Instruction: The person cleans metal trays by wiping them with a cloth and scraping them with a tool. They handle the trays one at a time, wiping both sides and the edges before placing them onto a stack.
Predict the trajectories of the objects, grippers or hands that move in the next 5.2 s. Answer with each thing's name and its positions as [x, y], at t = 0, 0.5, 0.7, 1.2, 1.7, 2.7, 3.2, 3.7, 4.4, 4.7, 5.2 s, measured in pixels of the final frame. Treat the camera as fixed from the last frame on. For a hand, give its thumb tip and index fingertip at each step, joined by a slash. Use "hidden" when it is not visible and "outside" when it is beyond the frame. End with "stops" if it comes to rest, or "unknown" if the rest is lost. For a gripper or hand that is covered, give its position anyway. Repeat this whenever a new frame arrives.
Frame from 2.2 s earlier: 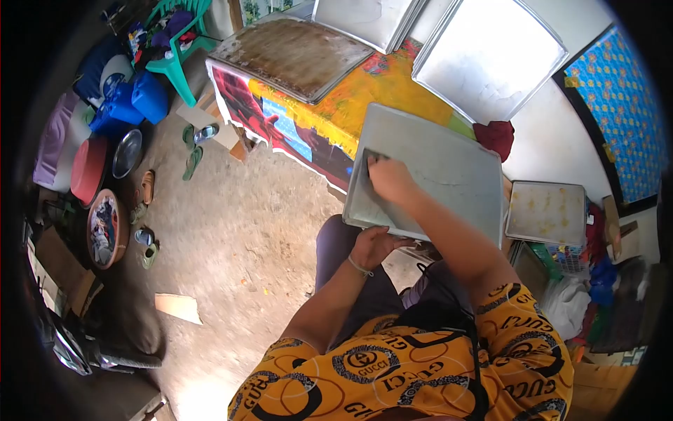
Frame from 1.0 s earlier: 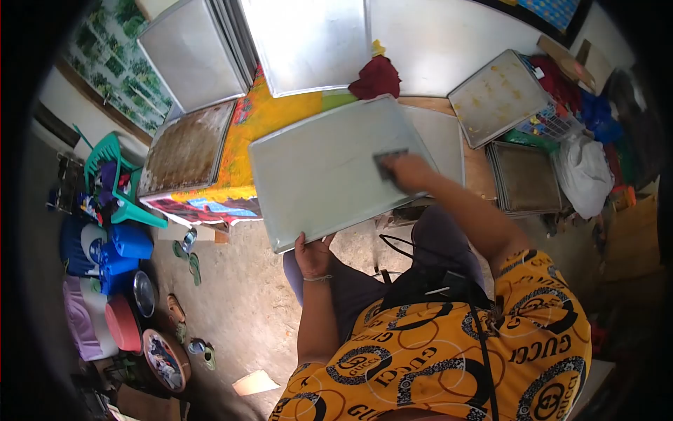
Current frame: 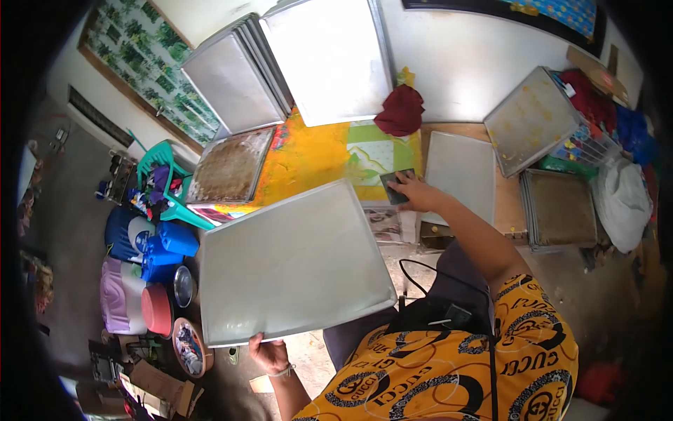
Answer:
large metal baking tray: [292, 265] [268, 264] [294, 232] [347, 201] [342, 204] [344, 200] [347, 200] [379, 190] [359, 202] [354, 199] [350, 202]
dark red cloth: [400, 112] [399, 109] [404, 108] [415, 177] [408, 156] [291, 224] [318, 255] [371, 239] [322, 243] [284, 254] [340, 204]
left hand: [257, 336]/[254, 321] [245, 341]/[236, 322] [270, 305]/[265, 286] [347, 246]/[351, 235] [355, 248]/[356, 238] [363, 254]/[367, 245] [362, 256]/[359, 238] [354, 248]/[368, 236] [324, 259]/[355, 237] [324, 264]/[355, 241] [305, 261]/[343, 234]
right hand: [401, 206]/[394, 182] [395, 127]/[402, 108] [409, 114]/[414, 106] [430, 193]/[435, 173] [393, 148]/[410, 131] [275, 240]/[272, 225] [331, 269]/[324, 264] [369, 242]/[368, 230] [308, 251]/[301, 242] [273, 244]/[271, 239] [320, 212]/[313, 196]

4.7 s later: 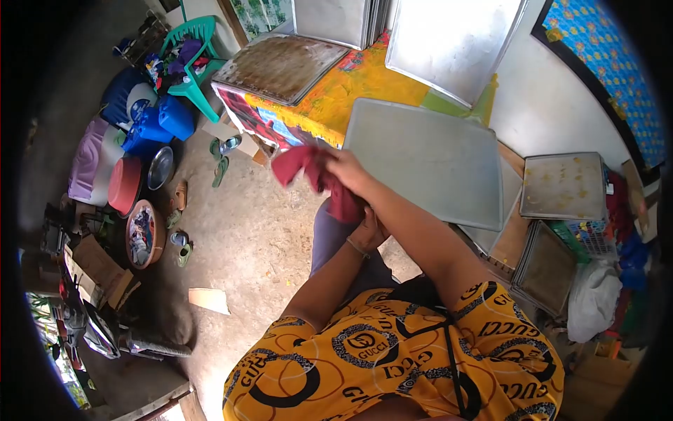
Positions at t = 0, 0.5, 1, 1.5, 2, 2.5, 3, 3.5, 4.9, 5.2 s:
large metal baking tray: [423, 160] [416, 161] [429, 162] [430, 158] [415, 155] [410, 144] [402, 141] [388, 141] [393, 139] [397, 141]
dark red cloth: [318, 177] [391, 156] [401, 195] [498, 237] [516, 235] [467, 180] [451, 157] [455, 117] [394, 131] [459, 158]
left hand: [362, 208]/[397, 199] [342, 195]/[388, 187] [341, 192]/[382, 182] [358, 186]/[379, 181] [332, 179]/[352, 171] [423, 192]/[431, 199] [428, 197]/[428, 204] [431, 203]/[434, 206] [420, 201]/[422, 205] [421, 199]/[422, 205]
right hand: [317, 161]/[314, 155] [374, 153]/[372, 134] [381, 212]/[380, 204] [487, 244]/[488, 233] [531, 218]/[536, 213] [474, 189]/[483, 173] [438, 171]/[453, 144] [440, 115]/[460, 110] [385, 145]/[390, 125] [450, 169]/[457, 152]

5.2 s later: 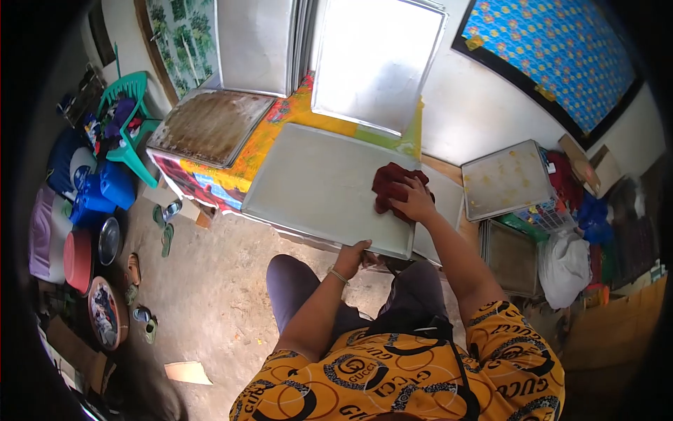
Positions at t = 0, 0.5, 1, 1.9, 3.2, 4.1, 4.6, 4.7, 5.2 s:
large metal baking tray: [334, 187] [339, 193] [343, 201] [348, 197] [355, 193] [346, 194] [358, 194] stops
dark red cloth: [397, 189] [413, 195] [411, 182] [282, 228] [326, 230] [407, 162] [450, 215] [457, 236] [454, 284]
left hand: [369, 239]/[372, 243] [308, 236]/[312, 231] [249, 253]/[260, 240] [264, 255]/[282, 237] [267, 251]/[287, 237] [274, 248]/[290, 237] [272, 242]/[285, 232] [293, 250]/[288, 242] [315, 329]/[331, 325]
right hand: [391, 203]/[395, 184] [398, 206]/[411, 188] [395, 187]/[411, 174] [274, 257]/[269, 228] [318, 261]/[316, 232] [396, 169]/[408, 154] [453, 202]/[451, 203] [466, 221]/[458, 223] [463, 270]/[454, 272]

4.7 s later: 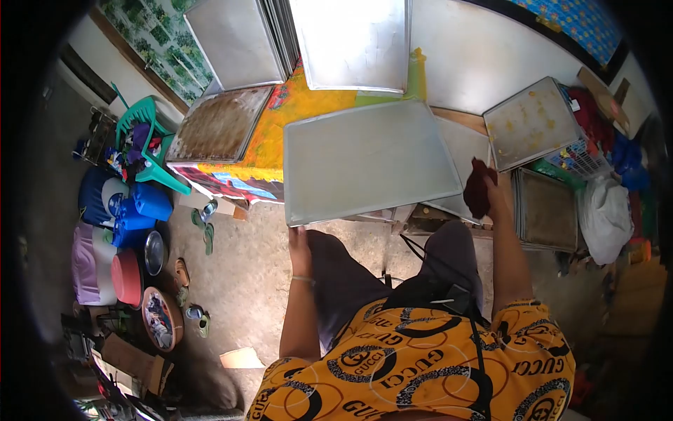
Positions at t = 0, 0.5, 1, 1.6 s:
large metal baking tray: [368, 160] [368, 160] [371, 157] [357, 122]
dark red cloth: [478, 189] [486, 243] [470, 194] [420, 156]
left hand: [304, 225]/[302, 219] [326, 300]/[347, 296] [290, 222]/[313, 197] [253, 147]/[265, 116]
right hand: [485, 172]/[479, 175] [494, 226]/[486, 229] [482, 175]/[465, 174] [416, 171]/[422, 144]

